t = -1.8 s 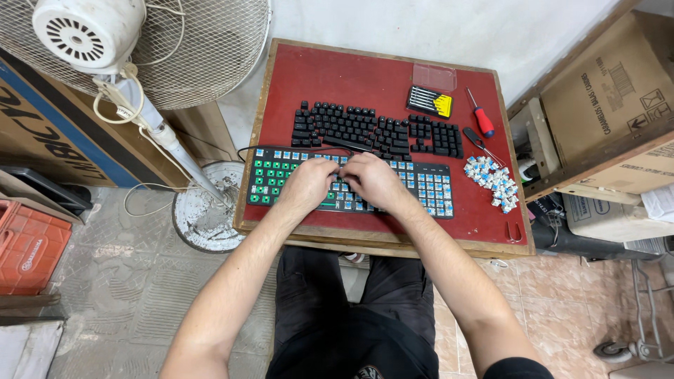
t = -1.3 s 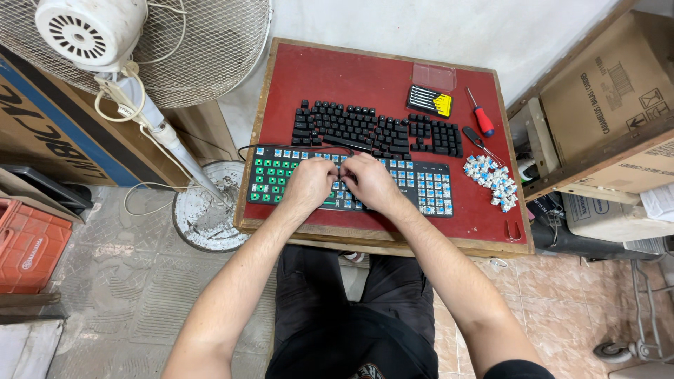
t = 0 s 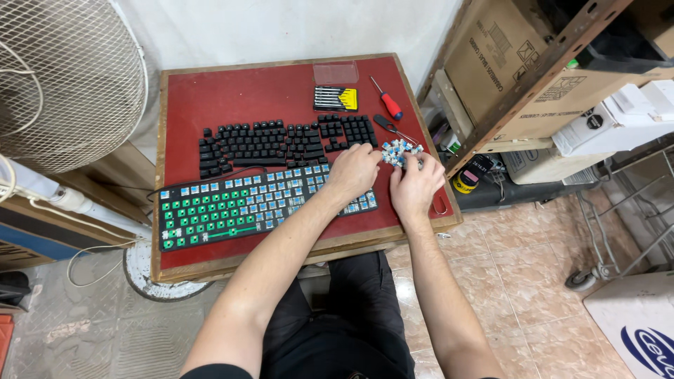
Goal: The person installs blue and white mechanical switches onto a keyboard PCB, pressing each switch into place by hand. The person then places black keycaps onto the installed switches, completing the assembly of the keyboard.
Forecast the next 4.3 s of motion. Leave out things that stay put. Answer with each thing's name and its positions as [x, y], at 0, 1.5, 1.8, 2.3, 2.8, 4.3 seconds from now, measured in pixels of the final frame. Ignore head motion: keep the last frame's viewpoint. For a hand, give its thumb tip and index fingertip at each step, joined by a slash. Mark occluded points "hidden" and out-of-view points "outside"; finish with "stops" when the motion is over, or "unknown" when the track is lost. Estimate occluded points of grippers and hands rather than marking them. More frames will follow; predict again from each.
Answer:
blue and white switch: [383, 157] [228, 185] [231, 187] [225, 187] [229, 190] [240, 192]
blue and white switch: [404, 162] [238, 186] [234, 190] [231, 190] [235, 188] [250, 193]
left hand: [377, 170]/[376, 162] [226, 191]/[226, 181] [229, 195]/[231, 188] [227, 197]/[227, 188] [230, 195]/[229, 191] [239, 195]/[237, 191]
right hand: [397, 172]/[404, 158] [244, 188]/[236, 184] [239, 192]/[231, 186] [243, 191]/[233, 186] [245, 190]/[242, 191] [261, 204]/[255, 201]

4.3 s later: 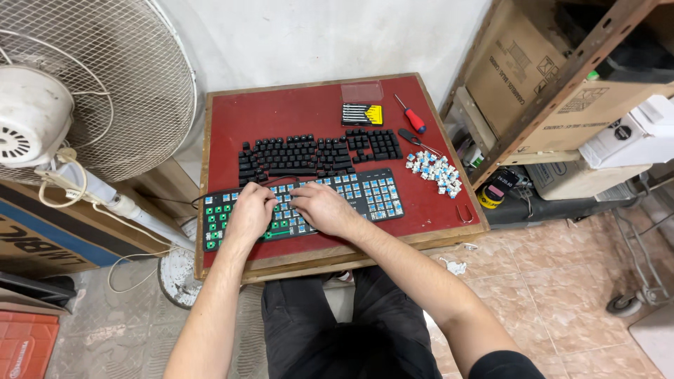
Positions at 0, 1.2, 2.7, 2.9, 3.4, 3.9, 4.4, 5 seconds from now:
blue and white switch: hidden [423, 166] [254, 200] [257, 199] hidden hidden hidden hidden
blue and white switch: hidden [428, 172] [257, 200] [258, 201] [265, 201] hidden hidden hidden
left hand: [275, 202]/[274, 198] [420, 177]/[419, 169] [253, 203]/[255, 200] [256, 202]/[256, 200] [257, 197]/[254, 203] [251, 197]/[250, 201] [404, 203]/[401, 197] [446, 204]/[446, 194]
right hand: [297, 209]/[292, 206] [428, 168]/[424, 164] [261, 201]/[258, 199] [263, 202]/[260, 200] [268, 202]/[267, 202] [284, 208]/[274, 200] [429, 187]/[426, 181] [462, 193]/[466, 191]

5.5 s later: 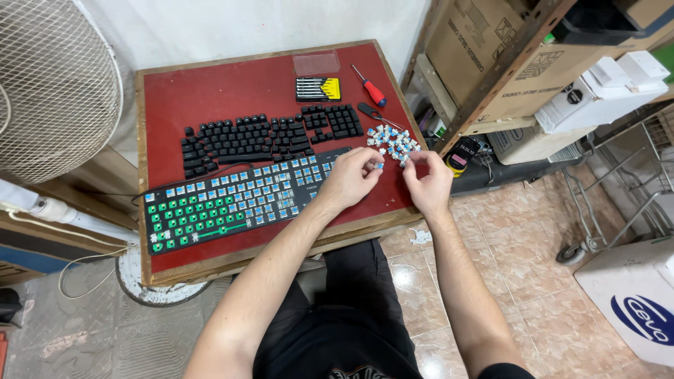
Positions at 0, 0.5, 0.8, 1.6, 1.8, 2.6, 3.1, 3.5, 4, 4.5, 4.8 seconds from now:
blue and white switch: [378, 165] [263, 178] [208, 200] [218, 198] hidden hidden hidden hidden hidden hidden hidden
blue and white switch: [404, 159] [282, 185] [227, 200] [223, 198] hidden hidden hidden hidden hidden hidden hidden
blue and white switch: hidden hidden hidden hidden hidden [383, 144] [375, 149] [287, 159] [214, 215] [226, 216] [228, 214]
blue and white switch: hidden hidden hidden hidden hidden [405, 165] [396, 165] [323, 175] [225, 215] [230, 219] [234, 218]
left hand: [378, 174]/[382, 163] [264, 181]/[267, 171] [205, 202]/[207, 194] [222, 204]/[219, 203] [220, 201]/[217, 204] [379, 160]/[380, 152] [371, 154]/[376, 149] [284, 162]/[292, 154] [211, 220]/[216, 212] [222, 222]/[224, 219] [221, 219]/[221, 222]
right hand: [407, 161]/[410, 157] [285, 187]/[279, 182] [232, 199]/[228, 196] [225, 203]/[230, 200] [224, 203]/[231, 201] [405, 174]/[408, 163] [393, 169]/[391, 160] [327, 176]/[319, 168] [231, 217]/[226, 212] [235, 218]/[231, 214] [237, 219]/[235, 215]

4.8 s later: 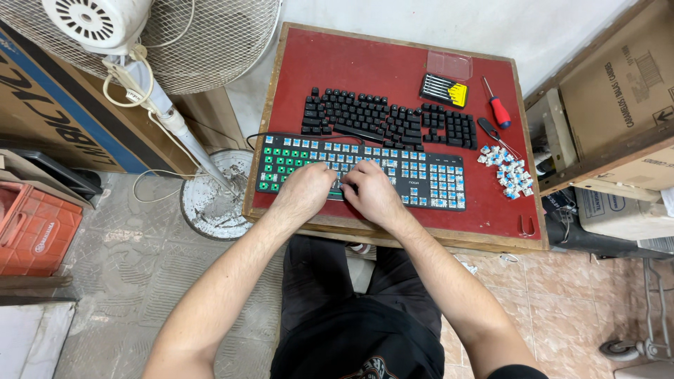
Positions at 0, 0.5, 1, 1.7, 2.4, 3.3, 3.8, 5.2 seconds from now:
blue and white switch: hidden hidden hidden [513, 185] [502, 183] [316, 158] [312, 164] [316, 165]
blue and white switch: hidden hidden hidden [511, 197] [528, 192] [332, 163] [322, 171] [325, 172]
left hand: [329, 182]/[328, 184] [328, 182]/[325, 190] [358, 179]/[356, 177] [508, 203]/[510, 190] [498, 194]/[498, 192] [315, 160]/[320, 155] [312, 167]/[312, 163] [315, 166]/[315, 162]
right hand: [345, 187]/[344, 183] [345, 188]/[345, 184] [371, 184]/[367, 181] [511, 204]/[515, 193] [530, 195]/[528, 187] [333, 165]/[331, 161] [324, 173]/[327, 171] [326, 176]/[329, 174]

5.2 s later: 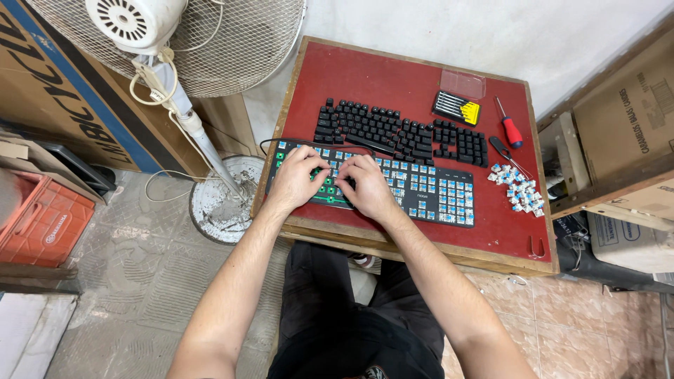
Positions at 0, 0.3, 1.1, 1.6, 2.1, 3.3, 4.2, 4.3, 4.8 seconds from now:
blue and white switch: hidden hidden hidden [529, 198] [478, 187] [316, 173] [317, 173] [316, 173] [310, 170]
blue and white switch: hidden hidden hidden [542, 215] [497, 195] [322, 174] stops
left hand: [326, 172]/[327, 168] [324, 173]/[325, 169] [447, 185]/[453, 177] [521, 214]/[521, 207] [477, 193]/[485, 186] [314, 176]/[317, 171] [313, 177]/[314, 176] [312, 177]/[313, 176] [308, 171]/[311, 172]
right hand: [337, 182]/[340, 180] [337, 184]/[340, 181] [480, 194]/[478, 185] [541, 220]/[546, 212] [493, 201]/[501, 195] [327, 177]/[326, 177] stops

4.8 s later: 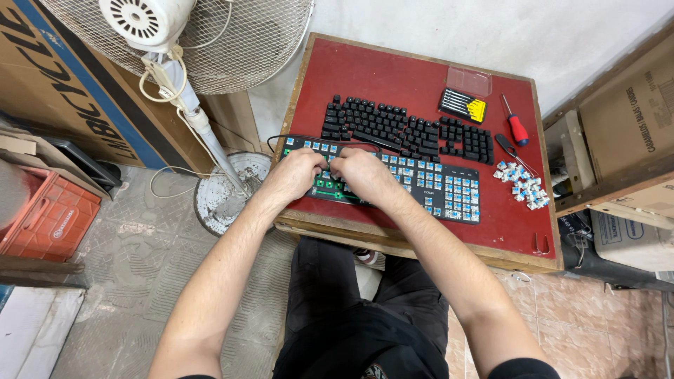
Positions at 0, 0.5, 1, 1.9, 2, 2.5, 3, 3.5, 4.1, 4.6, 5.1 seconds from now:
left hand: [319, 170]/[323, 171] [327, 176]/[328, 174] [324, 178]/[328, 171] [324, 177]/[329, 177] [326, 175]/[330, 176] [330, 173]/[333, 175] [323, 181]/[311, 159] [323, 178]/[316, 169] [397, 182]/[398, 166] stops
right hand: [338, 175]/[338, 176] [341, 176]/[341, 176] [340, 175]/[338, 174] [339, 176]/[341, 174] [337, 177]/[340, 175] [338, 179]/[342, 176] [350, 203]/[360, 161] [365, 205]/[374, 165] [413, 174]/[410, 169] stops

